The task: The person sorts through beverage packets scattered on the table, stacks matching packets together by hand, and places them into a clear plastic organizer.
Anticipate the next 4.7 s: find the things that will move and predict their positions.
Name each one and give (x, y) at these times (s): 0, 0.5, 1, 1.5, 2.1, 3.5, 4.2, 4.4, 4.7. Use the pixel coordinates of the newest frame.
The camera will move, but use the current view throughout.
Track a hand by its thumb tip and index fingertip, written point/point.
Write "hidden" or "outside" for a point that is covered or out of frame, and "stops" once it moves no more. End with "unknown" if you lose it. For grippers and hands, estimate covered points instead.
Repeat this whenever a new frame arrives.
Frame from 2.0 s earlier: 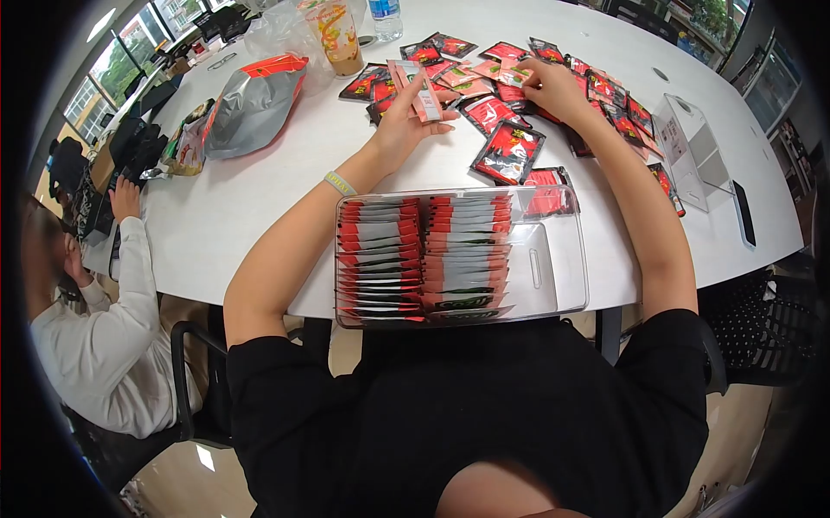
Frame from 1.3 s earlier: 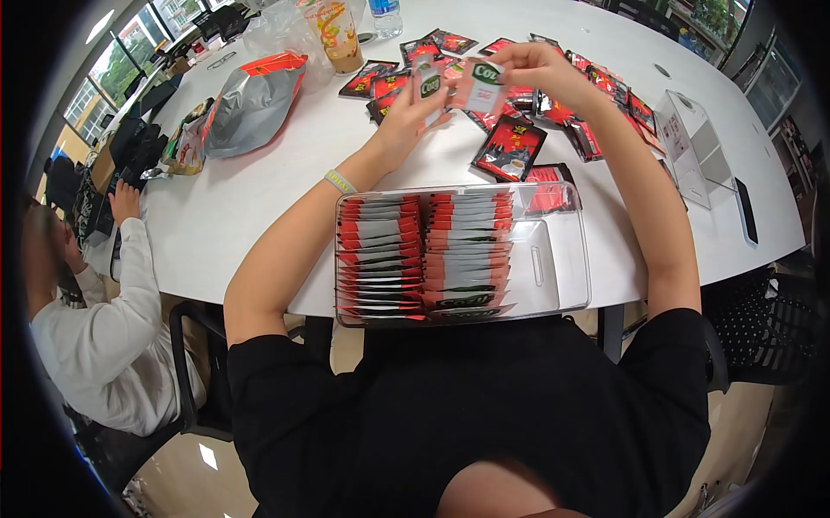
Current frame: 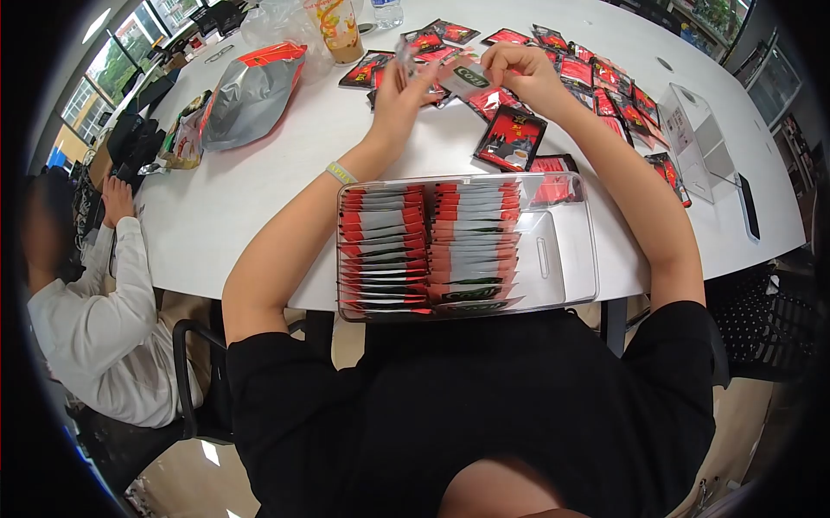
stack of pink tea packets: (410, 65) (447, 89) (420, 83) (419, 83) (442, 89) (449, 115) (436, 101) (418, 91) (403, 88)
pink Cozy tea packet: hidden hidden (471, 77) (466, 63) (448, 81) hidden hidden hidden hidden
pink Cozy tea packet: hidden hidden hidden hidden (470, 64) hidden (461, 66) (452, 68) (442, 73)
left hand: (436, 66)/(426, 56) (457, 108)/(454, 70) (448, 78)/(421, 58) (436, 76)/(435, 70) (472, 111)/(429, 42) (461, 85)/(474, 102) (445, 82)/(436, 66) (422, 70)/(412, 55) (407, 65)/(388, 45)
right hand: (500, 79)/(497, 84) (488, 86)/(481, 88) (485, 92)/(479, 84) (497, 64)/(486, 57) (456, 107)/(441, 104) (447, 147)/(462, 54) (450, 91)/(473, 86) (450, 92)/(457, 69) (456, 103)/(443, 95)

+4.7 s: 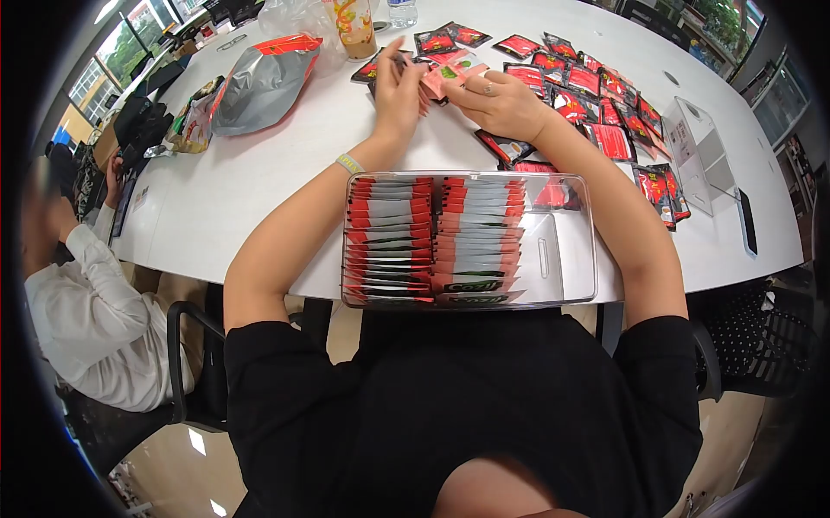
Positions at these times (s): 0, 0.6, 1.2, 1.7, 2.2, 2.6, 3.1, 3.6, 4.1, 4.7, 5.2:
stack of pink tea packets: (415, 85) (430, 84) (450, 95) (448, 100) (459, 106) (459, 103) (464, 110) (477, 118) stops
pink Cozy tea packet: (454, 74) (439, 82) hidden hidden hidden hidden hidden hidden hidden hidden hidden
pink Cozy tea packet: hidden hidden hidden hidden (611, 87) (550, 67) (508, 87) (489, 112) hidden hidden hidden
left hand: (420, 63)/(403, 43) (452, 72)/(412, 35) (481, 108)/(458, 76) (477, 105)/(451, 76) (481, 124)/(471, 74) (483, 117)/(462, 55) (488, 135)/(473, 56) (496, 144)/(487, 63) (491, 144)/(492, 87) (496, 148)/(500, 88) (497, 149)/(495, 92)
right hand: (466, 103)/(453, 95) (464, 127)/(460, 118) (627, 76)/(613, 95) (598, 93)/(601, 93) (599, 92)/(605, 85) (586, 81)/(570, 64) (552, 98)/(530, 84) (510, 138)/(485, 107) (612, 88)/(617, 91) (606, 101)/(634, 126) (603, 106)/(626, 128)

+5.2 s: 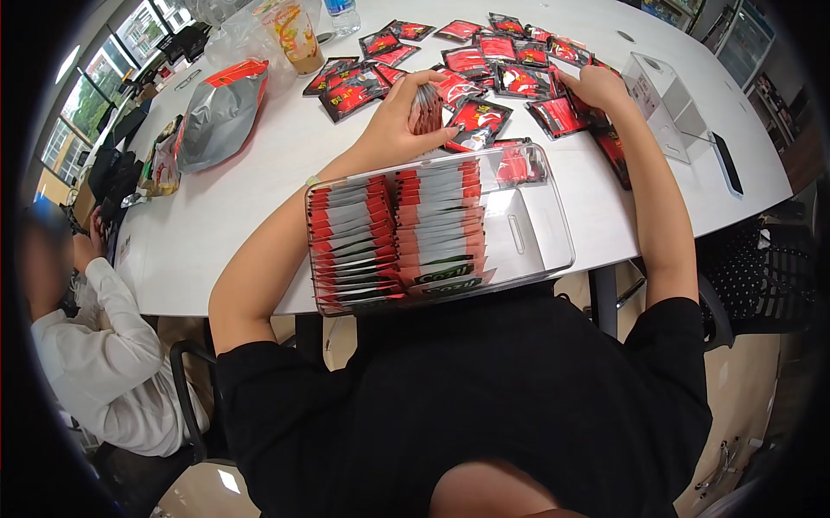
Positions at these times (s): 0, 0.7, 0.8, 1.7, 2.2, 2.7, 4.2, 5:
stack of pink tea packets: (427, 109) (427, 110) (427, 110) (434, 119) (436, 109) (429, 114) (410, 109) (409, 99)
pink Cozy tea packet: hidden (566, 60) (561, 61) (451, 114) hidden hidden hidden hidden
right hand: (556, 74)/(585, 92) (558, 70)/(571, 63) (563, 69)/(571, 53) (448, 109)/(451, 94) (490, 73)/(491, 69) (569, 69)/(580, 72) (578, 76)/(580, 74) (576, 75)/(581, 73)

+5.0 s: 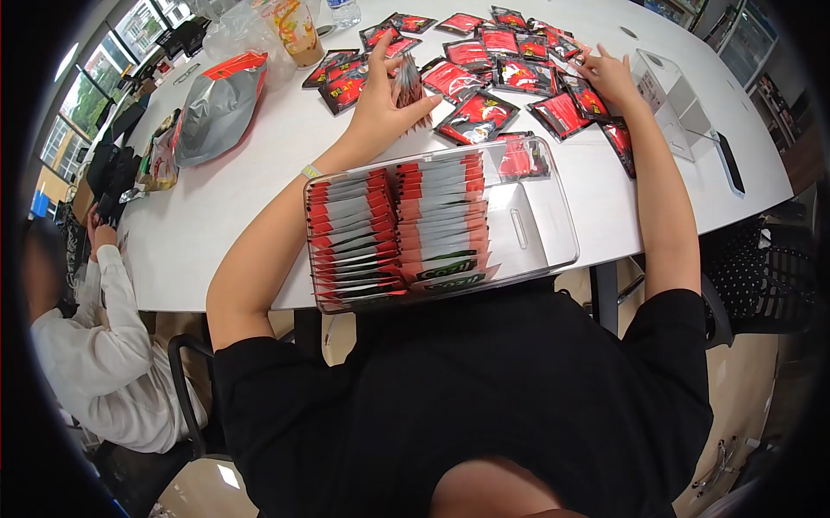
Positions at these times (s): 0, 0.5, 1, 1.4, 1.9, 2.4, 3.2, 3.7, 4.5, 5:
pink Cozy tea packet: (578, 62) (580, 64) (580, 67) (580, 68) (564, 26) (426, 88) hidden hidden hidden hidden
left hand: (438, 99)/(389, 38) (422, 105)/(425, 63) (438, 112)/(425, 55) (442, 113)/(397, 42) (447, 114)/(396, 45) (450, 120)/(421, 48) (451, 120)/(412, 55) (446, 119)/(412, 50) (449, 119)/(412, 54) (445, 115)/(425, 54)
right hand: (578, 69)/(584, 67) (580, 69)/(584, 57) (580, 70)/(590, 65) (579, 70)/(590, 65) (567, 26)/(562, 20) (437, 92)/(428, 85) (708, 498)/(739, 454) (742, 468)/(733, 445) (666, 505)/(607, 514) (670, 452)/(598, 419)

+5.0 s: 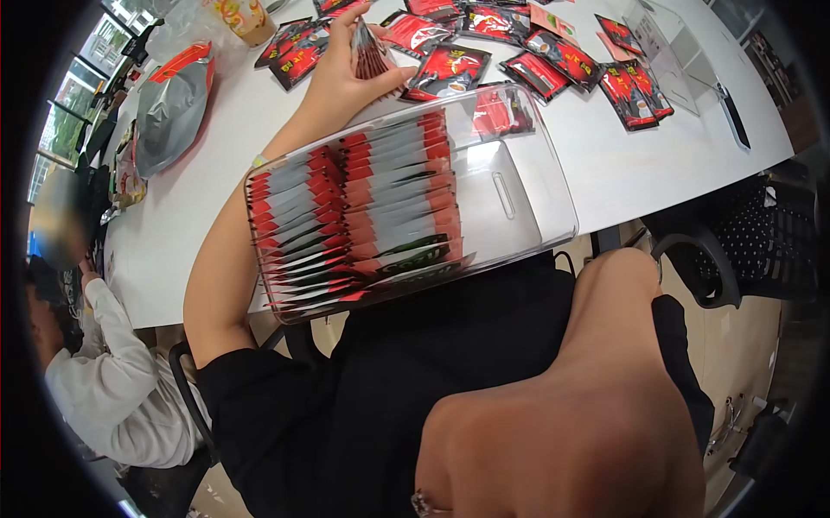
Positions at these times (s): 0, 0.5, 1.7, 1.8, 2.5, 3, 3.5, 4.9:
pink Cozy tea packet: (552, 22) (552, 22) (552, 22) (552, 22) (552, 22) (552, 22) hidden (424, 30)

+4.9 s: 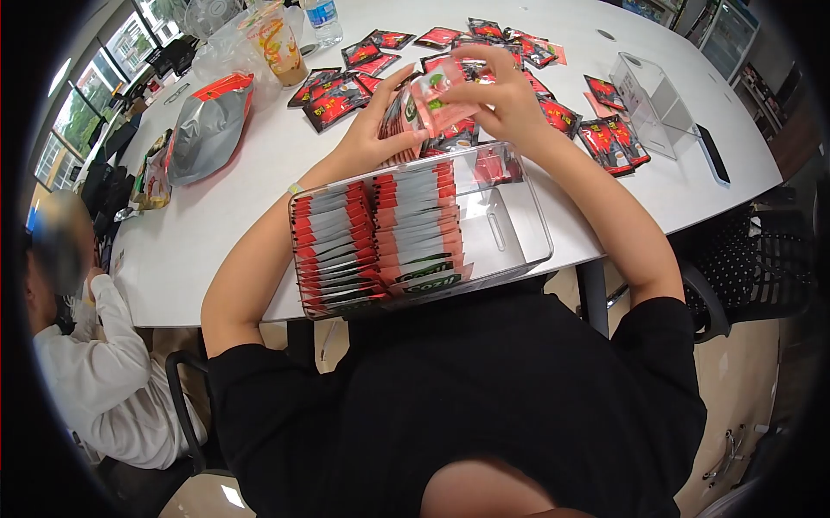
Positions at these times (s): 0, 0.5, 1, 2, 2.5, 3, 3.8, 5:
pink Cozy tea packet: (441, 95) (420, 115) hidden hidden hidden hidden hidden hidden
pink Cozy tea packet: (599, 106) (599, 106) (564, 100) (444, 92) (463, 102) (477, 152) hidden hidden
left hand: (421, 138)/(414, 69) (428, 135)/(414, 73) (415, 125)/(396, 65) (421, 135)/(409, 79) stops
right hand: (469, 97)/(451, 95) (442, 123)/(417, 77) (579, 96)/(582, 89) (457, 84)/(450, 68) (486, 114)/(463, 60) (505, 161)/(486, 136) unknown

